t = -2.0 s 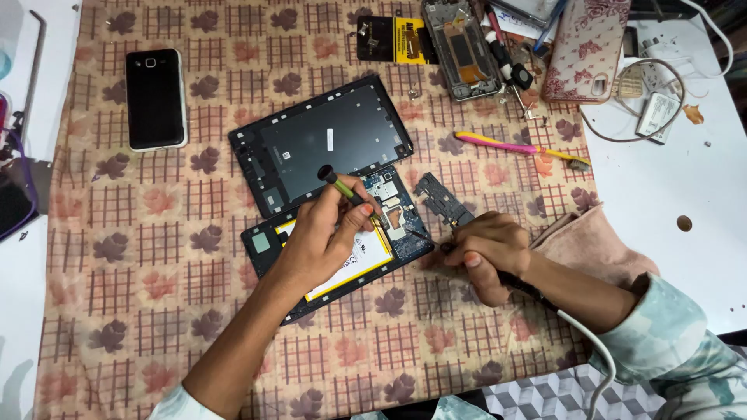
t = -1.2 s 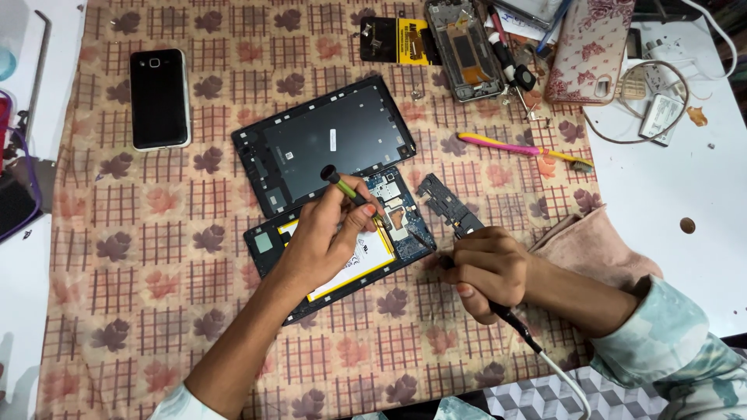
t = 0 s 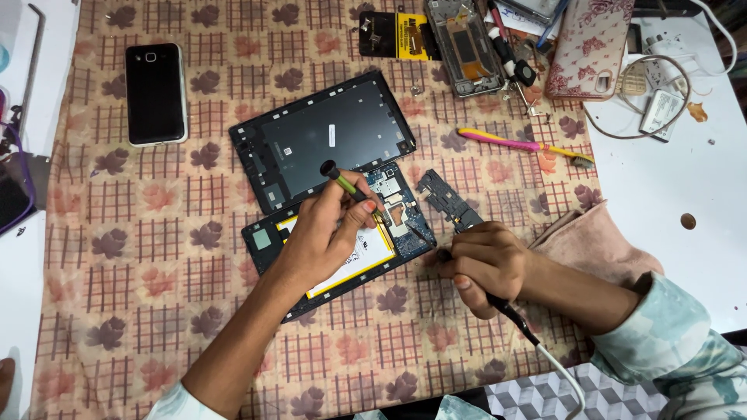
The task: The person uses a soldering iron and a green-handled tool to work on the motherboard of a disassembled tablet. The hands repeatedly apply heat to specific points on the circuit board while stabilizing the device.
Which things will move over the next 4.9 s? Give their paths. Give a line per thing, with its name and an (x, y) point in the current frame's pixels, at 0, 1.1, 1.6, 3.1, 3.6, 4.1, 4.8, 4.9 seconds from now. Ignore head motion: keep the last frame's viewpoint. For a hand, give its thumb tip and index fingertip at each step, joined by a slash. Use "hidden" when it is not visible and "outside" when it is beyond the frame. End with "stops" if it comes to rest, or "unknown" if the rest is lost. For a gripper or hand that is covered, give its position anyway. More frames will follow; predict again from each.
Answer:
right hand: (464, 268)/(460, 271) (458, 277)/(463, 276) (460, 282)/(461, 280) (458, 281)/(460, 278) (458, 283)/(459, 278) (469, 280)/(454, 272) stops

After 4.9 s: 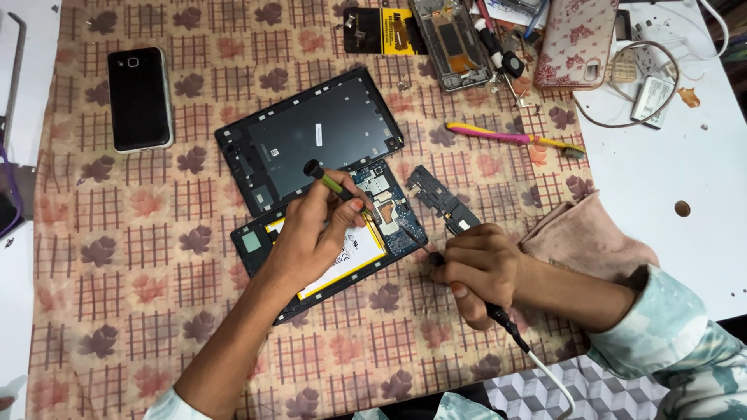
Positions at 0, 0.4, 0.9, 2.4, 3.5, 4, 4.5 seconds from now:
black soldering iron with white cord: (460, 282) (458, 282) (457, 283) (451, 290) (450, 287) (446, 289) (443, 290)
right hand: (461, 281)/(451, 276) (459, 279)/(448, 273) (456, 282)/(454, 275) (455, 283)/(462, 285) (455, 285)/(463, 284) (444, 284)/(455, 285) (430, 293)/(451, 286)

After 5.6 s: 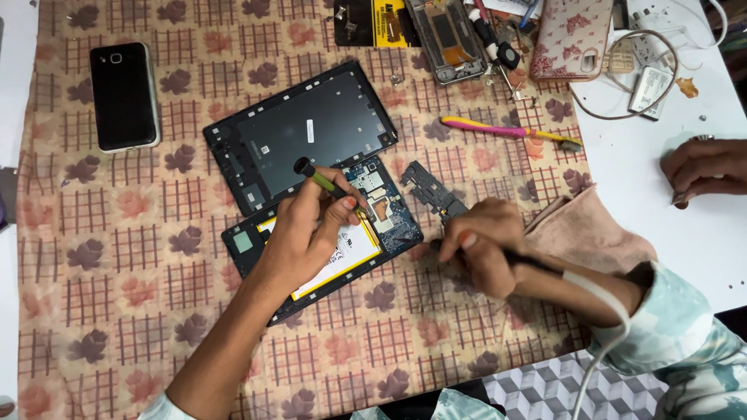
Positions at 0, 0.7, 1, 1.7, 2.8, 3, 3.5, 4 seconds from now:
black soldering iron with white cord: (480, 251) (473, 260) (475, 252) (478, 243) (488, 223) (485, 224) stops
right hand: (470, 233)/(454, 258) (468, 248)/(449, 255) (471, 236)/(449, 249) (476, 227)/(456, 246) (484, 205)/(458, 230) (480, 206)/(454, 230) (477, 210)/(450, 230) (478, 201)/(454, 232)

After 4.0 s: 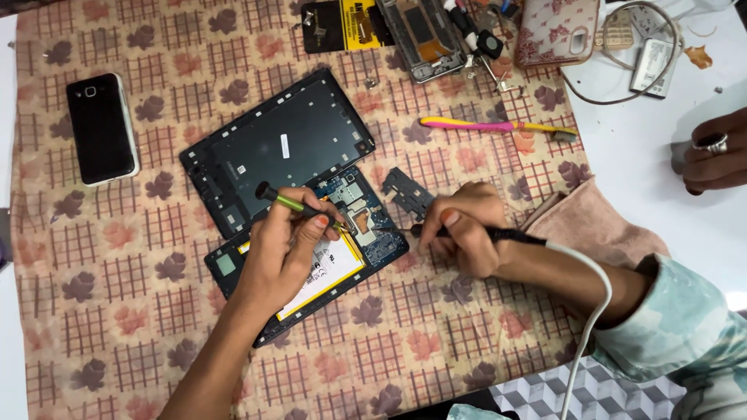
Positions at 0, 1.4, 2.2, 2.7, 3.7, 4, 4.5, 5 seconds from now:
black soldering iron with white cord: (460, 232) (443, 281) (441, 288) (440, 285) (439, 288) (436, 289) (438, 288) (459, 250)
right hand: (452, 212)/(434, 243) (437, 272)/(432, 274) (437, 279)/(435, 279) (438, 276)/(435, 278) (436, 281)/(442, 282) (435, 286)/(440, 281) (433, 283)/(438, 282) (454, 238)/(433, 249)

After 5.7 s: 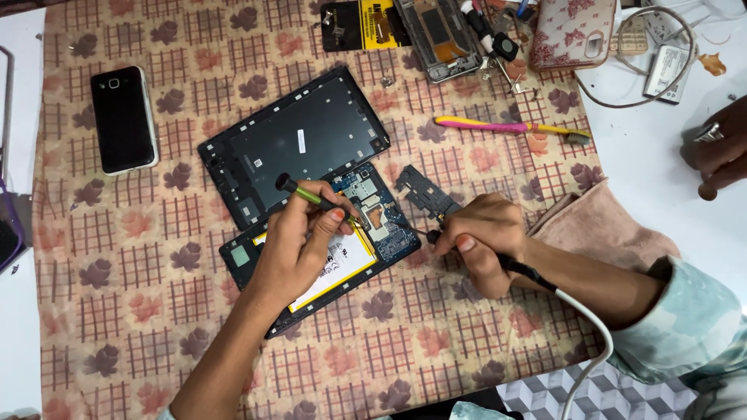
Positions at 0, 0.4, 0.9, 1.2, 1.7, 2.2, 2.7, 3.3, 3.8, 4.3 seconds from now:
black soldering iron with white cord: (474, 252) (471, 254) (470, 257) (483, 244) (480, 246) (478, 247) (477, 248) (478, 249) (469, 270) (472, 265)
right hand: (467, 237)/(447, 248) (463, 241)/(444, 252) (465, 244)/(445, 252) (476, 230)/(452, 243) (473, 232)/(450, 244) (472, 233)/(451, 247) (470, 232)/(451, 246) (469, 234)/(451, 249) (459, 260)/(453, 265) (463, 253)/(460, 264)

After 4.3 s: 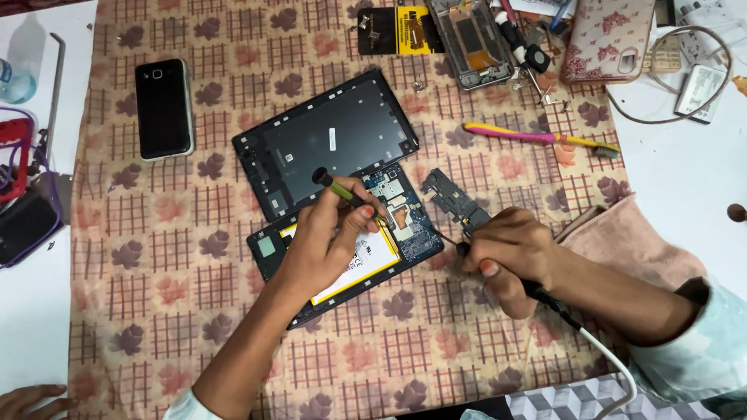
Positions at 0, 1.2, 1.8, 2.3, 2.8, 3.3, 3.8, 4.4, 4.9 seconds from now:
right hand: (491, 257)/(487, 269) (493, 253)/(475, 260) (494, 250)/(473, 257) (491, 254)/(470, 260) (487, 257)/(473, 263) stops

